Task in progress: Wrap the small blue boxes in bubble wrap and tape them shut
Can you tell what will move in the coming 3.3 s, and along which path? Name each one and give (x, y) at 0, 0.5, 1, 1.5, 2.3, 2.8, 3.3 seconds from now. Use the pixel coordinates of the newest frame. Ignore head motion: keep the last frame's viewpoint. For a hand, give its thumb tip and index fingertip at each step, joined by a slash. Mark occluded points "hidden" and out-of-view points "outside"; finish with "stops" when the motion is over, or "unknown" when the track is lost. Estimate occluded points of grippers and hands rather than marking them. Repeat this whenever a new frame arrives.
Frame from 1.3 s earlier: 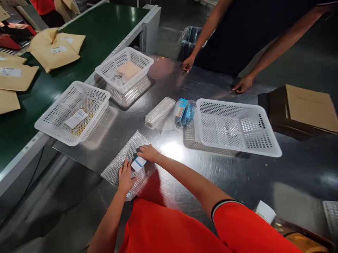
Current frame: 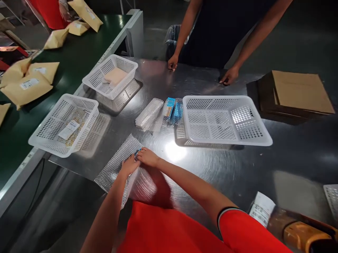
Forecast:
small blue and white box: (137, 157) (136, 161) (132, 166) (138, 162) (135, 165) (136, 160) (132, 158)
clear bubble wrap sheet: (120, 169) (119, 170) (118, 172) (118, 174) (126, 180) (129, 183) (122, 176)
left hand: (138, 162)/(134, 155) (138, 161)/(135, 157) (140, 165)/(143, 161) (141, 165)/(144, 163) (139, 165)/(140, 162) (138, 165)/(138, 161) (131, 155)/(131, 156)
right hand: (138, 160)/(139, 160) (139, 157)/(137, 157) (142, 157)/(137, 156) (127, 149)/(120, 145) (138, 161)/(137, 162) (141, 163)/(138, 164) (136, 154)/(133, 156)

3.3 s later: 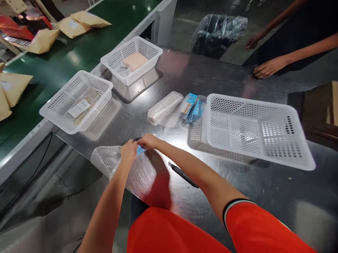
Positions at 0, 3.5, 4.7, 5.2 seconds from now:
small blue and white box: (137, 150) (137, 153) (141, 157) (146, 156)
yellow tape dispenser: hidden (143, 153) (150, 170) (151, 182)
left hand: (137, 147)/(136, 148) (143, 162)/(138, 150) (143, 164)/(138, 155) (141, 163)/(143, 147)
right hand: (142, 147)/(139, 149) (147, 149)/(150, 155) (150, 170)/(153, 175) (153, 187)/(153, 192)

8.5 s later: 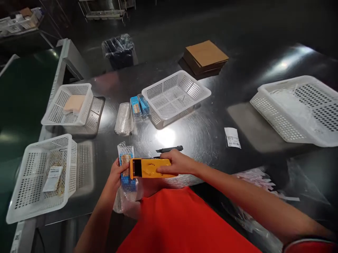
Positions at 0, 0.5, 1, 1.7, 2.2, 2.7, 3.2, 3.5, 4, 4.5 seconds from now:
small blue and white box: (127, 171) (130, 183) (127, 182) (123, 180) (137, 172) (111, 172) (124, 173) (138, 160) (136, 161) (136, 148)
clear bubble wrap sheet: (127, 183) (132, 196) (132, 196) (131, 196) (140, 190) (116, 183) (136, 187) (142, 179) (135, 186) (137, 174)
yellow tape dispenser: (151, 168) (161, 170) (156, 166) (163, 163) (156, 159) (232, 132) (265, 142) stops
left hand: (131, 162)/(128, 157) (120, 173)/(131, 167) unknown
right hand: (158, 170)/(168, 167) (180, 179)/(185, 168) (172, 173)/(179, 164) (175, 169)/(181, 161) (159, 160)/(170, 157) (242, 142)/(247, 141) (228, 127)/(217, 128) (142, 163)/(140, 163) (132, 150)/(135, 153) (131, 140)/(137, 141)

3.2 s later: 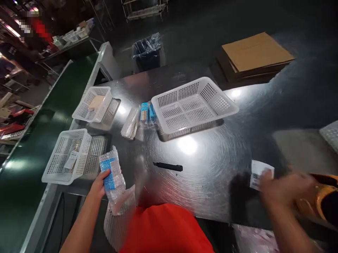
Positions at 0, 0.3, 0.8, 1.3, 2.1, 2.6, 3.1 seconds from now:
small blue and white box: (109, 175) (124, 167) (129, 166) (136, 152) stops
clear bubble wrap sheet: (116, 191) (122, 186) (121, 188) (130, 177) (133, 170) (135, 173) (134, 173)
black utility knife: (168, 167) (168, 167) (168, 167) (168, 167) (164, 162) (131, 167) hidden
left hand: (113, 168)/(115, 166) (129, 170)/(122, 165) (123, 185)/(124, 182) (125, 184)/(126, 186) (138, 178)/(136, 168) (135, 179)/(134, 169) (136, 178)/(132, 168)
right hand: (244, 161)/(233, 158) (124, 172)/(125, 170) (129, 155)/(131, 158) (133, 144)/(140, 146) (171, 166)/(171, 162) (135, 169)/(138, 168) unknown

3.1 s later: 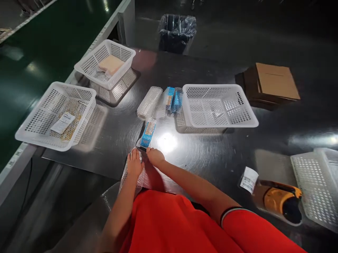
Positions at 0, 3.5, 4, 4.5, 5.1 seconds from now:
small blue and white box: (147, 134) (156, 162) (158, 166) (158, 170) (162, 174)
clear bubble wrap sheet: (139, 156) (159, 165) (157, 166) (158, 170) (164, 172)
left hand: (141, 161)/(138, 150) (140, 151)/(145, 150) (148, 162)/(146, 156) (147, 165)/(147, 161) (146, 167)/(148, 161)

